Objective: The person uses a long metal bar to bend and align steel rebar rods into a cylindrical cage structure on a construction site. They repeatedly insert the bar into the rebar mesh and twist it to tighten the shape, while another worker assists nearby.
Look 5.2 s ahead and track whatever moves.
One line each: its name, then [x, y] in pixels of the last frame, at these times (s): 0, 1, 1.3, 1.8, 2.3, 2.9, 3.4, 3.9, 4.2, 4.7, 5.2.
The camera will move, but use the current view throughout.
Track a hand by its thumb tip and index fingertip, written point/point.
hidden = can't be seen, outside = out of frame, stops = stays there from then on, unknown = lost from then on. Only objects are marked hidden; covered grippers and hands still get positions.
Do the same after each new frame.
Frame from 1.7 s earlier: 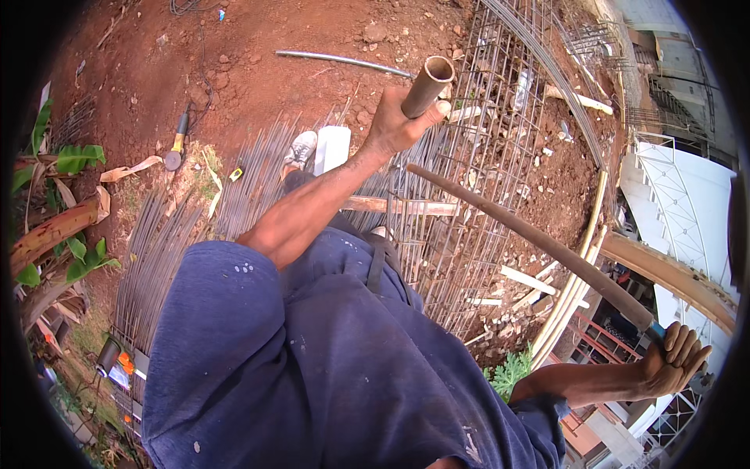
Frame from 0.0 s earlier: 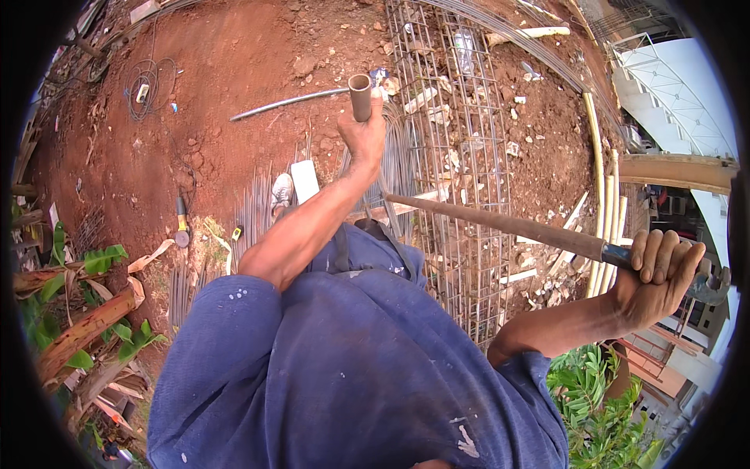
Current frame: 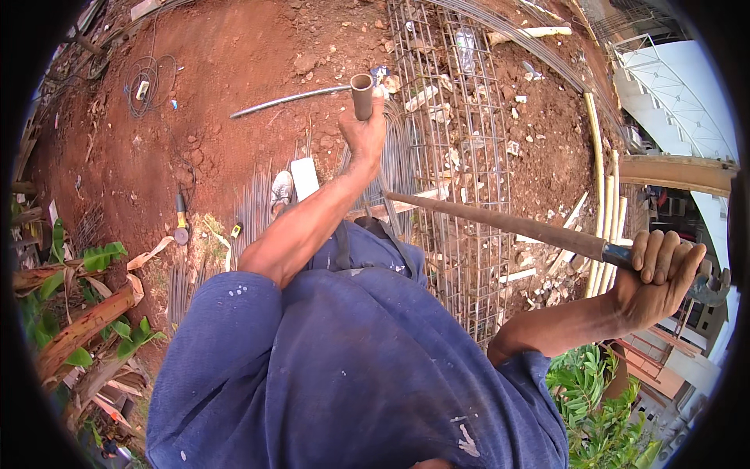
rusty hollow metal pipe: [367, 131] [343, 121] [342, 115] [332, 113] [362, 104] [359, 96] [360, 97] [331, 94] [328, 93] [320, 73] [309, 71]
long rebar bending bar with blue head: [551, 234] [549, 216] [549, 215] [560, 190] [547, 139] [504, 43] [391, 9] [351, 29] [349, 35] [354, 61] [359, 94]
left hand: [379, 92]/[377, 106] [336, 70]/[337, 92] [329, 51]/[332, 69] [316, 56]/[314, 72] [366, 54]/[362, 71] [383, 84]/[366, 100] [393, 93]/[373, 100] [350, 84]/[340, 98] [342, 84]/[335, 99] [338, 59]/[317, 69] [305, 37]/[273, 36]
right hand: [701, 254]/[670, 285] [706, 225]/[678, 262] [705, 230]/[676, 263] [699, 191]/[675, 214] [693, 148]/[664, 121] outside outside outside outside outside/[342, 5] [324, 16]/[330, 21]

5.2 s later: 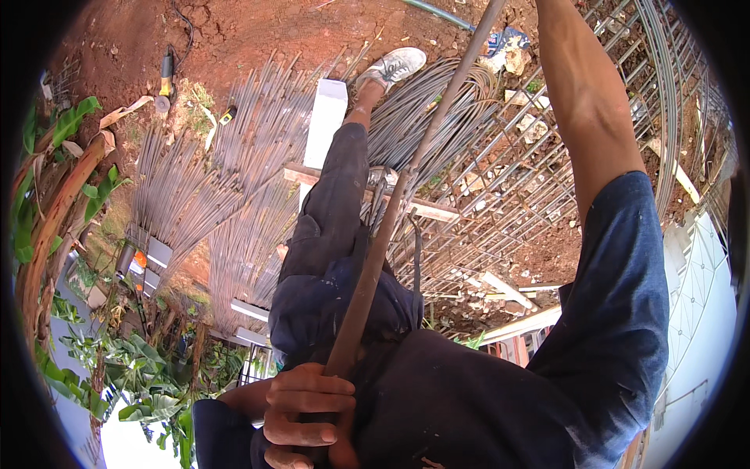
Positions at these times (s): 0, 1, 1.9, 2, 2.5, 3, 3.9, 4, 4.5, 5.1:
rusty hollow metal pipe: [367, 285] [375, 233] [373, 253] [368, 256] [342, 292] [349, 351] [415, 355] [410, 377] [362, 414] [349, 406]
long rebar bending bar with blue head: [465, 64] [499, 42] [483, 60] [485, 56] [500, 51] [546, 117] [544, 107] [543, 117] [479, 188] [409, 296]
left hand: [356, 457]/[305, 452] [348, 411]/[311, 399] [323, 434]/[309, 422] [317, 436]/[307, 425] [343, 405]/[319, 414] [395, 407]/[356, 422] [432, 437]/[426, 446] [437, 439]/[427, 449] [398, 427]/[375, 418] [386, 423]/[362, 421]

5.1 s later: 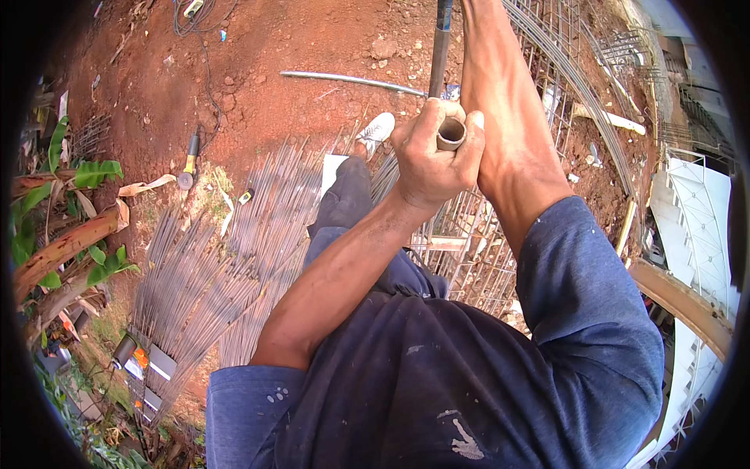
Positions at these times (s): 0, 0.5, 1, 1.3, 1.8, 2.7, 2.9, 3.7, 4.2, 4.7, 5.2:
rusty hollow metal pipe: [449, 136] [488, 130] [444, 207] [465, 218] [465, 195] [460, 172] [460, 173] [450, 189] [439, 74] [435, 157] [453, 178]
long rebar bending bar with blue head: [439, 56] [466, 60] [476, 194] [510, 227] [510, 207] [528, 228] [519, 198] [513, 338] [509, 297] [503, 257] [551, 302]
left hand: [480, 118]/[463, 123] [510, 117]/[495, 122] [489, 97]/[474, 101] [533, 113]/[518, 112] [519, 80]/[503, 83] [511, 63]/[494, 65] [510, 66]/[495, 70] [530, 79]/[496, 66] [472, 63]/[451, 69] [479, 25]/[455, 20] [500, 49]/[483, 47]
right hand: outside outside [600, 34]/[559, 64] [652, 94]/[608, 116] [620, 70]/[582, 96] [644, 117]/[597, 133] [624, 66]/[575, 88] [614, 340]/[570, 324] [556, 308]/[493, 269] [635, 179]/[557, 158] [627, 244]/[587, 263]

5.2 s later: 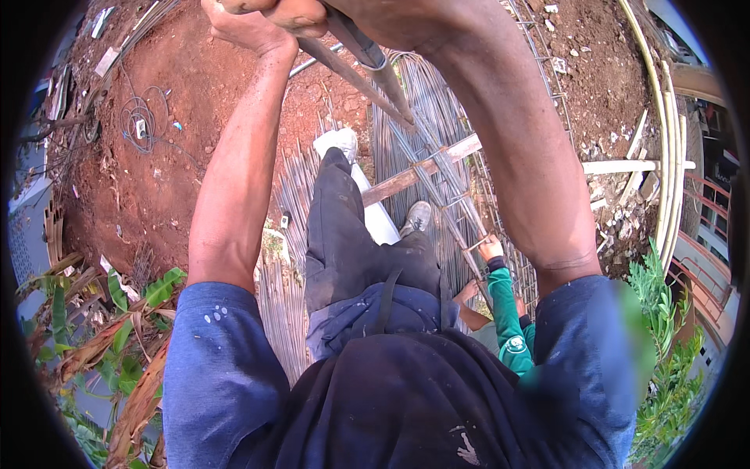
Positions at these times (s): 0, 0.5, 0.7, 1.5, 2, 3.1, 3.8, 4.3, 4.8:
rusty hollow metal pipe: [346, 73] [343, 62] [360, 81] [346, 83] [353, 95] [386, 87] [368, 146] [468, 57] [368, 274]
long rebar bending bar with blue head: [377, 66] [402, 72] [507, 261] [475, 344] [504, 369] [471, 254] hidden [666, 311] [595, 351]
left hand: outside outside outside outside outside/[197, 5] [419, 76]/[397, 98] [392, 120]/[381, 146] [533, 44]/[500, 74] unknown
right hand: outside outside [453, 205]/[461, 200] [506, 412]/[507, 354] [492, 435]/[495, 398] [631, 292]/[596, 231] unknown

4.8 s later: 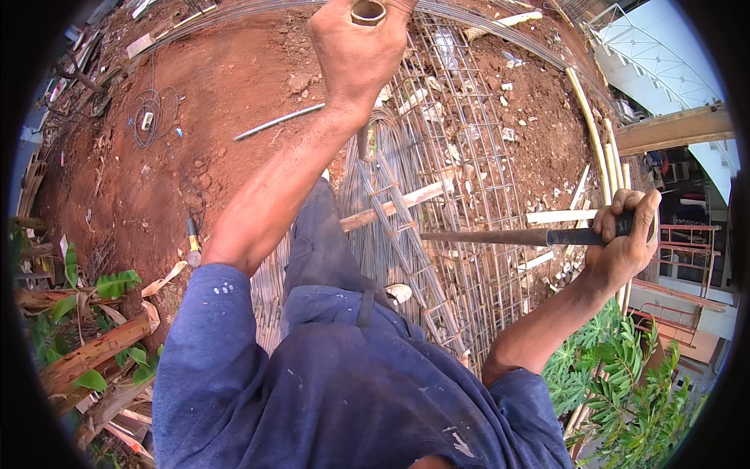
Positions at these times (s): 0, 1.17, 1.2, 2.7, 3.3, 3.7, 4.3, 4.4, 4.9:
rusty hollow metal pipe: [364, 100] [365, 138] [363, 133] [309, 78] [312, 83] [309, 56] [309, 45] [309, 47] [296, 20]
long rebar bending bar with blue head: [533, 237] [498, 261] [496, 255] [437, 157] [502, 199] [487, 124] [437, 50] [427, 38] [373, 70]
left hand: outside/[388, 22] [370, 18]/[359, 52] [366, 16]/[355, 48] [272, 8]/[271, 23] [269, 2]/[267, 17] outside/[289, 17] outside/[293, 7] outside/[291, 11] outside/[287, 16]
right hand: [658, 199]/[630, 201] [588, 243]/[567, 250] [586, 242]/[565, 249] [508, 130]/[494, 149] [598, 175]/[577, 189] [569, 77]/[562, 101] outside/[497, 17] outside [369, 50]/[374, 58]

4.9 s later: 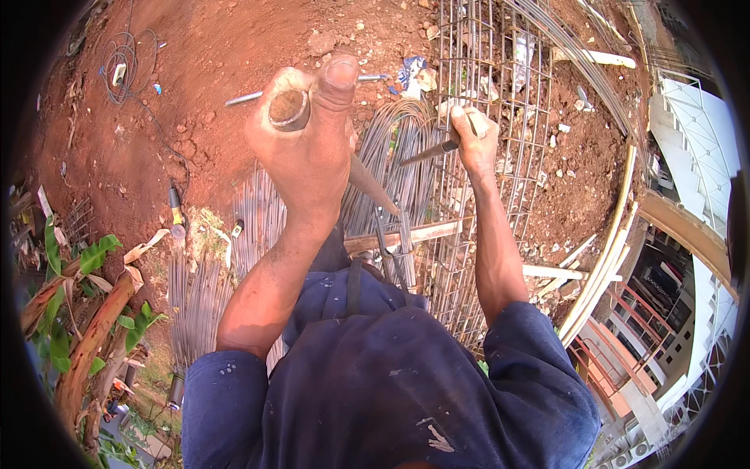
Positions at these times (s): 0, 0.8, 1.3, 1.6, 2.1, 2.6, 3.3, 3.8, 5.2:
rusty hollow metal pipe: [355, 172] [369, 129] [372, 110] [371, 108] [360, 123] [356, 118] [344, 106] [280, 152] [328, 228]
long rebar bending bar with blue head: [443, 148] [433, 74] [409, 66] [399, 69] [394, 82] [398, 90] [379, 86] [374, 87] [352, 178]
left hand: [340, 59]/[329, 105] [345, 83]/[318, 112] [361, 128]/[333, 168] [337, 121]/[322, 154] [311, 145]/[302, 161] [332, 144]/[316, 128] [337, 119]/[319, 140] [238, 94]/[244, 128] [238, 91]/[256, 120]
right hand: [450, 113]/[451, 120] outside outside outside outside outside outside outside [297, 64]/[307, 69]

